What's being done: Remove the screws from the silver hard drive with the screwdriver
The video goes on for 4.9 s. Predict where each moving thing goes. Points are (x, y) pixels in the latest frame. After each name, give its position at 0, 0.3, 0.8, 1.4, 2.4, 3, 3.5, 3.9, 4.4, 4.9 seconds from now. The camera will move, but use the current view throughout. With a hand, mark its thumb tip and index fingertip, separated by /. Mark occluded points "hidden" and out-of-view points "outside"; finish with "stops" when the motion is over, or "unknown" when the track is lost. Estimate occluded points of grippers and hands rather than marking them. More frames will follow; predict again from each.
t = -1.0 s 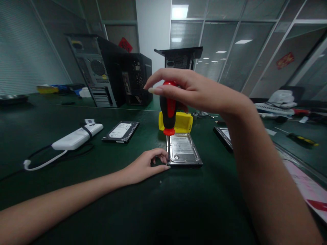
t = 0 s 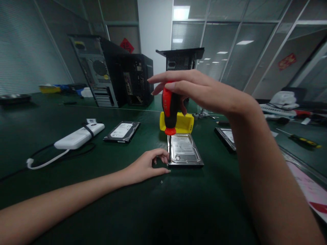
red and black screwdriver: (170, 123) (168, 124) (173, 123) (172, 124) (174, 125) (175, 124) (174, 124) (176, 123) (203, 117) (220, 120)
small silver screw: (162, 182) (162, 182) (162, 182) (162, 182) (162, 182) (162, 182) (164, 180) (166, 175) hidden hidden
left hand: (170, 171)/(169, 163) (171, 172)/(169, 164) (170, 172)/(169, 164) (170, 171)/(169, 164) (170, 167)/(169, 155) (162, 190)/(164, 179) (165, 182)/(163, 179) (165, 179)/(166, 174) (166, 160)/(164, 162) (165, 160)/(163, 158)
right hand: (166, 85)/(147, 83) (158, 92)/(150, 89) (162, 84)/(167, 101) (161, 90)/(166, 101) (162, 95)/(167, 104) (168, 92)/(165, 100) (166, 93)/(163, 99) (169, 93)/(167, 96) (201, 84)/(197, 90) (220, 94)/(216, 102)

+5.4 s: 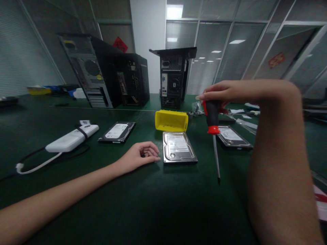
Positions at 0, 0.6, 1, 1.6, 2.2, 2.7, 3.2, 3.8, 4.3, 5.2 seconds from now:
red and black screwdriver: (213, 126) (203, 140) (199, 142) (193, 148) (205, 186) (202, 176) (192, 155) (196, 153) stops
silver hard drive: (178, 147) (178, 147) (178, 147) (163, 152) (157, 153) (156, 153) (157, 156) (159, 156) (160, 151) (165, 150)
left hand: (160, 160)/(159, 155) (161, 157)/(159, 159) (162, 161)/(160, 167) (154, 142)/(153, 151) (147, 135)/(146, 146) (141, 128)/(141, 135) (144, 130)/(142, 138) (153, 145)/(153, 151) (184, 176)/(188, 174) (186, 178)/(187, 174)
right hand: (199, 100)/(204, 110) (187, 133)/(190, 136) (185, 136)/(188, 139) (173, 140)/(178, 145) (176, 160)/(176, 160) (189, 140)/(190, 151) (191, 133)/(190, 140) (192, 136)/(191, 133) stops

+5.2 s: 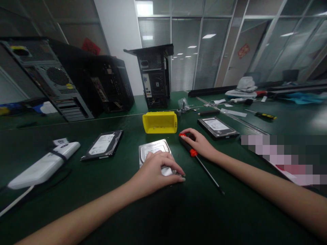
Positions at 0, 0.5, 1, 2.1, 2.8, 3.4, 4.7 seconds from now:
red and black screwdriver: (192, 151) (192, 151) (192, 151) (192, 151) (192, 152) (197, 152) (198, 132)
right hand: (183, 137)/(181, 134) (183, 137)/(181, 134) (183, 136)/(181, 134) (182, 138)/(181, 133) (182, 138)/(181, 132) (187, 146)/(187, 134) (200, 126)/(196, 114)

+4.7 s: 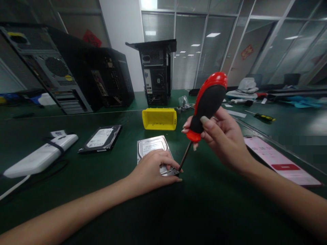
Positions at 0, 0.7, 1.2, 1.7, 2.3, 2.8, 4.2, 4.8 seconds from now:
red and black screwdriver: (197, 127) (196, 129) (181, 129) (183, 126) (185, 128) (181, 128) (176, 120) (171, 117)
silver hard drive: (155, 154) (155, 154) (155, 154) (155, 154) (154, 154) (153, 154) (155, 148) (154, 144)
left hand: (181, 181)/(182, 172) (181, 178)/(182, 171) (180, 178)/(181, 172) (179, 177)/(181, 173) (179, 177)/(180, 172) (178, 179)/(180, 172) (175, 168)/(177, 164) (177, 164)/(176, 160)
right hand: (200, 120)/(197, 109) (192, 130)/(185, 119) (169, 132)/(168, 131) (177, 141)/(170, 136) (173, 141)/(172, 139) (176, 137)/(171, 136) (165, 130)/(170, 126) (165, 88)/(169, 72)

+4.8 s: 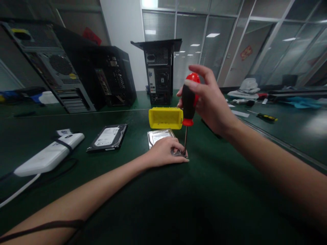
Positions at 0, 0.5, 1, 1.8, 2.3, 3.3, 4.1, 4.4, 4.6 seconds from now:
red and black screwdriver: (189, 116) (195, 118) (193, 116) (193, 115) (193, 115) (196, 115) stops
right hand: (186, 88)/(188, 72) (195, 92)/(175, 89) (184, 95)/(183, 97) (184, 95)/(180, 96) (190, 98)/(186, 98) (185, 83)/(190, 98) (188, 89)/(185, 98) (184, 85)/(185, 97) (185, 83)/(183, 95)

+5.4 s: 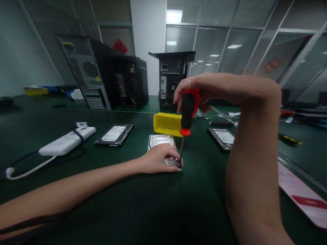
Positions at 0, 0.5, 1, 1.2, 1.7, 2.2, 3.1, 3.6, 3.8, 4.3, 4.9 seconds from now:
right hand: (178, 88)/(174, 102) (178, 99)/(175, 106) (180, 91)/(168, 97) (178, 94)/(171, 99) (180, 87)/(171, 101) (183, 95)/(166, 87) (176, 83)/(173, 106) (175, 91)/(172, 106) (177, 94)/(174, 108) (173, 96)/(175, 105) (181, 96)/(169, 101)

